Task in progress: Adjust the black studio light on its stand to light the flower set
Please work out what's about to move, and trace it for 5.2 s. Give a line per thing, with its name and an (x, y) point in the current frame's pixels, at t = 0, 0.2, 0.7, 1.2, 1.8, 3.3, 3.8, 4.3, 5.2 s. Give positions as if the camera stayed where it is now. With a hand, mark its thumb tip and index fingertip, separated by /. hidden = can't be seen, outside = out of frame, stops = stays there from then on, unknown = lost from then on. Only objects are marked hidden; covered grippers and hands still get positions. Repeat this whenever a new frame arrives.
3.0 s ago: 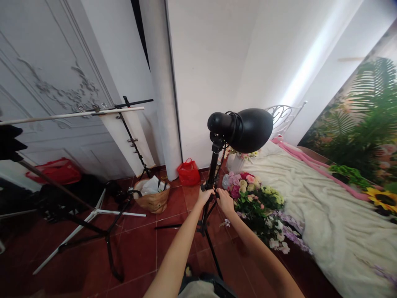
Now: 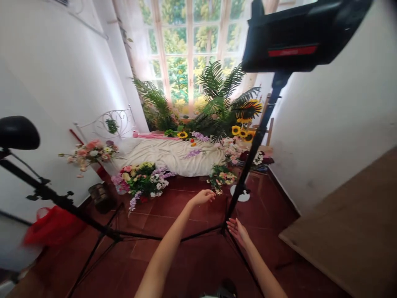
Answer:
black ZHEYU studio light on tripod stand: (259, 135) (259, 135) (260, 129) (247, 129) (253, 129) (245, 165) stops
left hand: (216, 196)/(216, 196) (247, 173)/(241, 166) (285, 129)/(277, 129) unknown
right hand: (236, 219)/(230, 220) (255, 204)/(245, 206) (258, 187)/(258, 193) (259, 187)/(261, 190) (257, 189)/(259, 191) (256, 190)/(257, 192) (256, 187)/(257, 194) (258, 185)/(256, 196) (259, 185)/(255, 191)

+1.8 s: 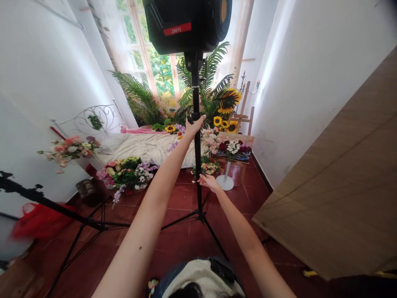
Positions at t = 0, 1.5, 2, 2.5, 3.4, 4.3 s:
black ZHEYU studio light on tripod stand: (196, 118) (198, 154) stops
left hand: (206, 115)/(203, 121) (206, 154)/(202, 158) (205, 153)/(202, 158) stops

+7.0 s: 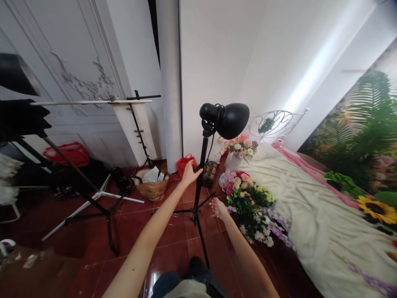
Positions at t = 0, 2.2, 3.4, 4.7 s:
black dome lamp on tripod stand: (203, 157) (207, 157) (207, 158) (211, 153)
left hand: (202, 170)/(195, 162) (205, 159)/(201, 157) (192, 161)/(195, 161) (204, 170)/(203, 170)

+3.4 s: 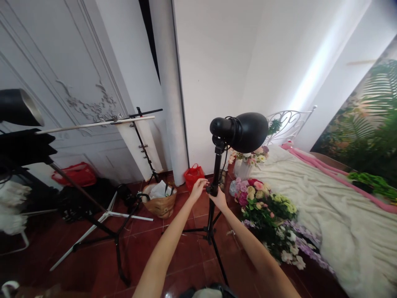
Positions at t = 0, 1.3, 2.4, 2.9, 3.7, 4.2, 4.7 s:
black dome lamp on tripod stand: (216, 170) (217, 160) (219, 150) (219, 152) stops
left hand: (205, 182)/(208, 181) (219, 191)/(218, 190) (219, 188)/(218, 191) (218, 189)/(218, 192) stops
right hand: (209, 195)/(213, 187) (208, 169)/(211, 170) (222, 175)/(220, 169) (222, 195)/(223, 195) (225, 194)/(224, 192) (223, 193)/(223, 193) (220, 192)/(221, 196)

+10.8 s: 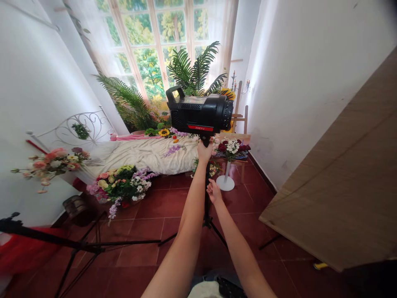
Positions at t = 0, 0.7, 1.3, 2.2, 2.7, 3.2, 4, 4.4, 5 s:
black ZHEYU studio light on tripod stand: (205, 144) (206, 143) (206, 144) (206, 143) (206, 159) (205, 159) (205, 132) (205, 136) (206, 136)
left hand: (212, 139)/(211, 138) (212, 139)/(211, 139) (212, 139)/(211, 139) (214, 138)/(211, 137) (207, 141)/(208, 138) (199, 166)/(200, 164) (212, 165)/(211, 169) stops
right hand: (209, 179)/(213, 186) (216, 192)/(219, 191) (212, 195)/(213, 182) (209, 180)/(217, 172) (200, 171)/(201, 173) unknown

